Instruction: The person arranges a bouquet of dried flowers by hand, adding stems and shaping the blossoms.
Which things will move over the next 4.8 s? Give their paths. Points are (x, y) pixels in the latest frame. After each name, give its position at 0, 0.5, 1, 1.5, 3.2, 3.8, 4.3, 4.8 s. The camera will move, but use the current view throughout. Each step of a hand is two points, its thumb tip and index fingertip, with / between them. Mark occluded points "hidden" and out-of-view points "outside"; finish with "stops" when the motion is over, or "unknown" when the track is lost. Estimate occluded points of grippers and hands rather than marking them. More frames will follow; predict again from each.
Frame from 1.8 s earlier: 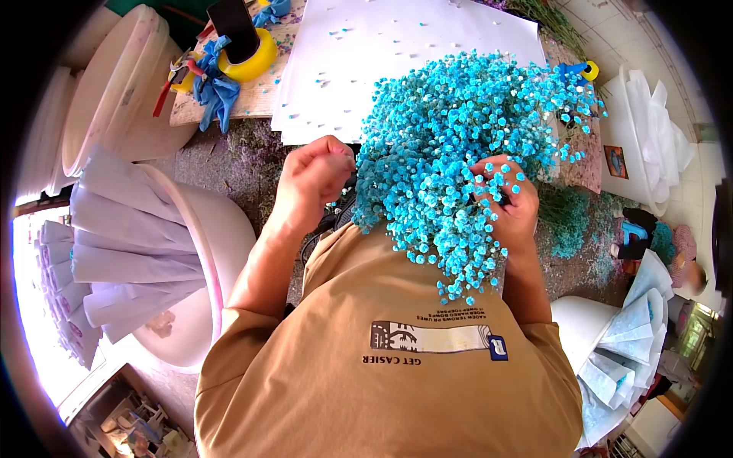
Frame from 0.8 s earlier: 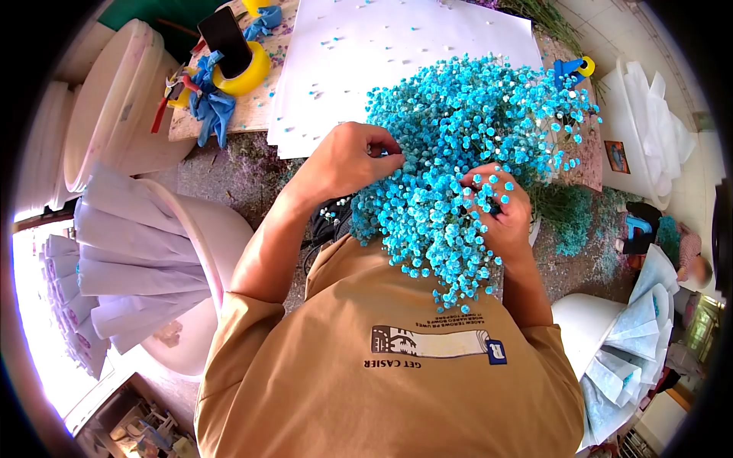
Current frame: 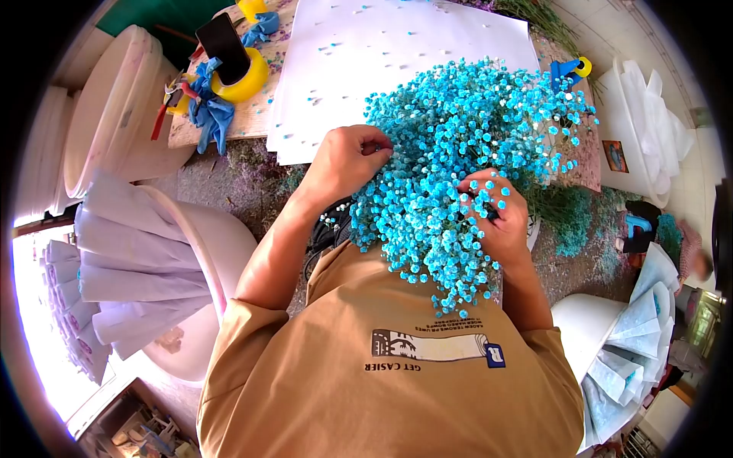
left hand: (389, 154)/(387, 144) (341, 133)/(340, 126) (395, 157)/(398, 141) (373, 105)/(381, 108) (395, 121)/(396, 118) (396, 107)/(401, 107) (408, 124)/(410, 122) (430, 107)/(427, 94)

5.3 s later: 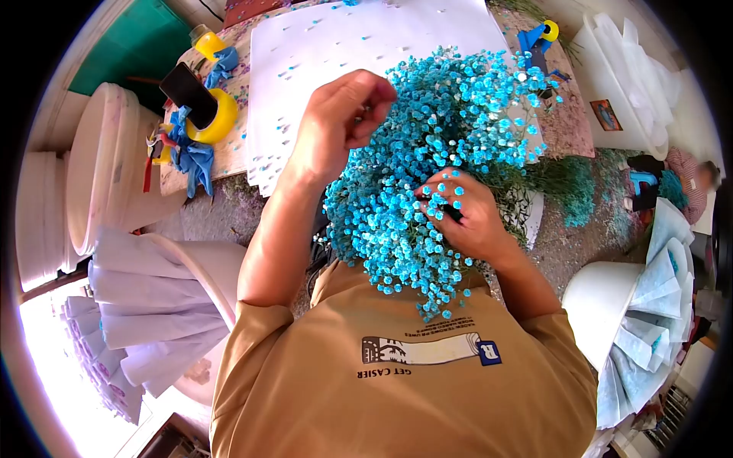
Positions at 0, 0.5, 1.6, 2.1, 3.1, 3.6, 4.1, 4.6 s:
bouquet of blue dried baby's breath: (421, 168) (429, 168) (441, 169) (450, 167) (447, 167) (451, 167) (452, 162) (446, 167)
left hand: (378, 84)/(392, 91) (426, 117)/(423, 113) (449, 108)/(451, 128) (486, 142)/(481, 130) (465, 142)/(472, 131) (476, 155)/(475, 139) (486, 191)/(491, 190) (463, 111)/(467, 112)
right hand: (429, 211)/(424, 193) (429, 214)/(431, 194) (432, 217)/(431, 199) (443, 217)/(440, 192) (488, 168)/(496, 153) (490, 171)/(494, 159) (499, 162)/(510, 136) (492, 163)/(496, 155)

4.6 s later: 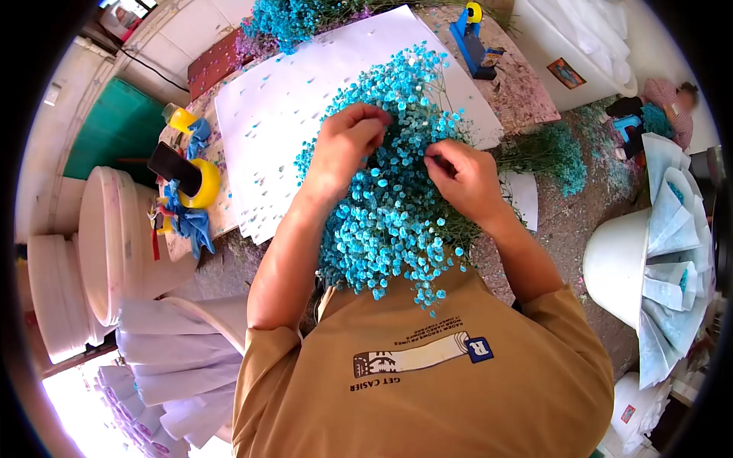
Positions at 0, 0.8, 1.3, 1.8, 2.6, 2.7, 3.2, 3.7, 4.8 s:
bouquet of blue dried baby's breath: (387, 177) (389, 183) (396, 183) (402, 177) (405, 175) stops
left hand: (380, 124)/(388, 123) (412, 184)/(411, 179) (407, 149)/(407, 146) (413, 138)/(410, 141) (423, 145)/(433, 140) (426, 138)/(437, 135) (434, 145)/(436, 138) (459, 159)/(457, 157) (422, 150)/(428, 147)
right hand: (432, 160)/(433, 151) (448, 139)/(451, 124) (454, 134)/(451, 129) (455, 135)/(457, 135) stops

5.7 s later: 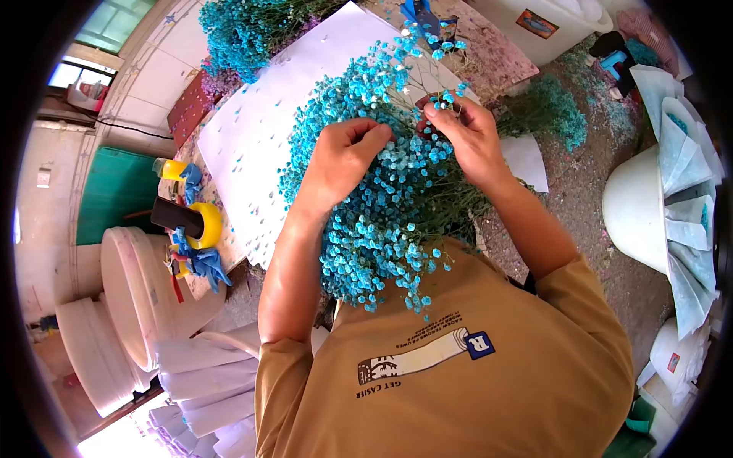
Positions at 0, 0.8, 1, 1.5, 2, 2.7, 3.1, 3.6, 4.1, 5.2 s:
bouquet of blue dried baby's breath: (374, 177) (374, 178) (375, 178) (371, 178) (355, 191) (350, 199) (351, 198) (342, 205) (356, 198) (348, 203)
left hand: (385, 136)/(387, 141) (377, 124)/(396, 138) (410, 162)/(407, 155) (405, 154)/(403, 152) (371, 134)/(355, 140) (321, 197)/(308, 192) (351, 181)/(344, 179) (357, 192)/(350, 171) (302, 187)/(308, 187) (329, 139)/(334, 134)
right hand: (431, 110)/(423, 110) (426, 114)/(420, 114) (427, 113)/(420, 116) (424, 118)/(418, 117) (411, 135)/(407, 122) (394, 147)/(403, 128) (395, 155)/(397, 129) (394, 162)/(391, 135) (392, 164)/(388, 140) (390, 169)/(383, 158)

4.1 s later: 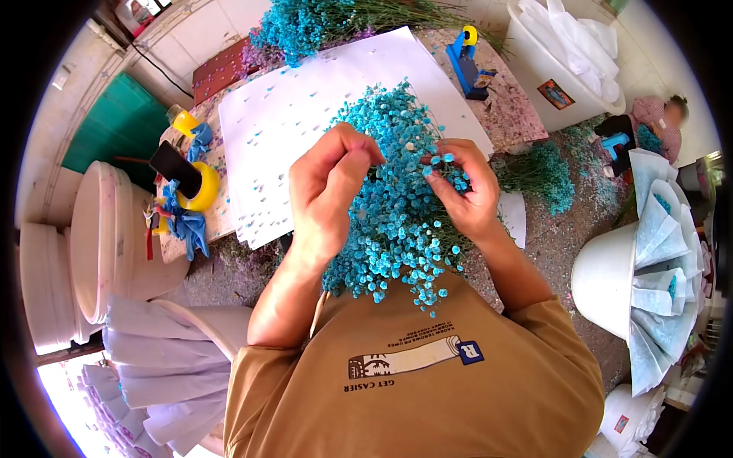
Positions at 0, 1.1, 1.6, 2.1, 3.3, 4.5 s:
bouquet of blue dried baby's breath: (392, 192) (384, 194) (383, 195) (381, 195) (377, 195) (387, 195)
left hand: (372, 160)/(379, 161) (397, 131)/(397, 130) (390, 132)/(398, 138) (400, 131)/(397, 132) (404, 157)/(400, 150) (352, 146)/(358, 152)
right hand: (431, 173)/(438, 151) (429, 176)/(430, 164) (440, 183)/(441, 172) (438, 182)/(441, 173) (439, 181)/(443, 169) (433, 173)/(440, 158)

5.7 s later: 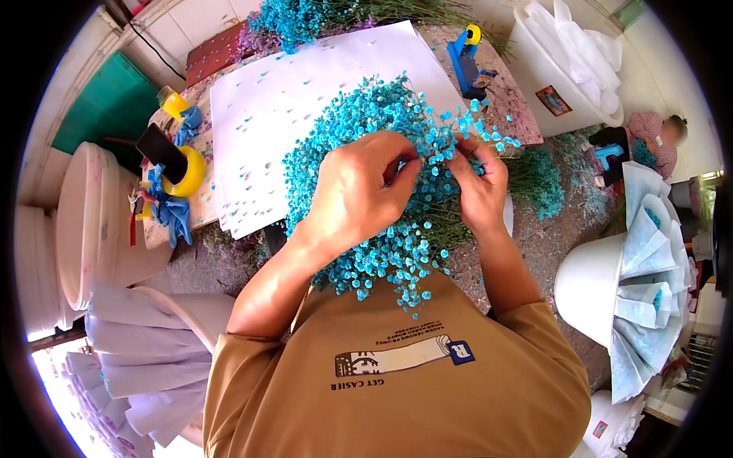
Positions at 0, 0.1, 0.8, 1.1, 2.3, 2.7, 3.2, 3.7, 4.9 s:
left hand: (417, 167)/(412, 156) (413, 166)/(407, 157) (402, 161)/(393, 159) (403, 148)/(395, 146) (407, 159)/(401, 168) (416, 171)/(416, 161) (392, 160)/(391, 157) (395, 163)/(396, 157) (384, 142)/(381, 132)
right hand: (450, 150)/(450, 137) (450, 153)/(450, 139) (439, 158)/(440, 147) (441, 157)/(441, 146) (442, 157)/(438, 143) (445, 156)/(439, 146) (451, 155)/(449, 142) (450, 157)/(448, 145) (438, 198)/(442, 141)

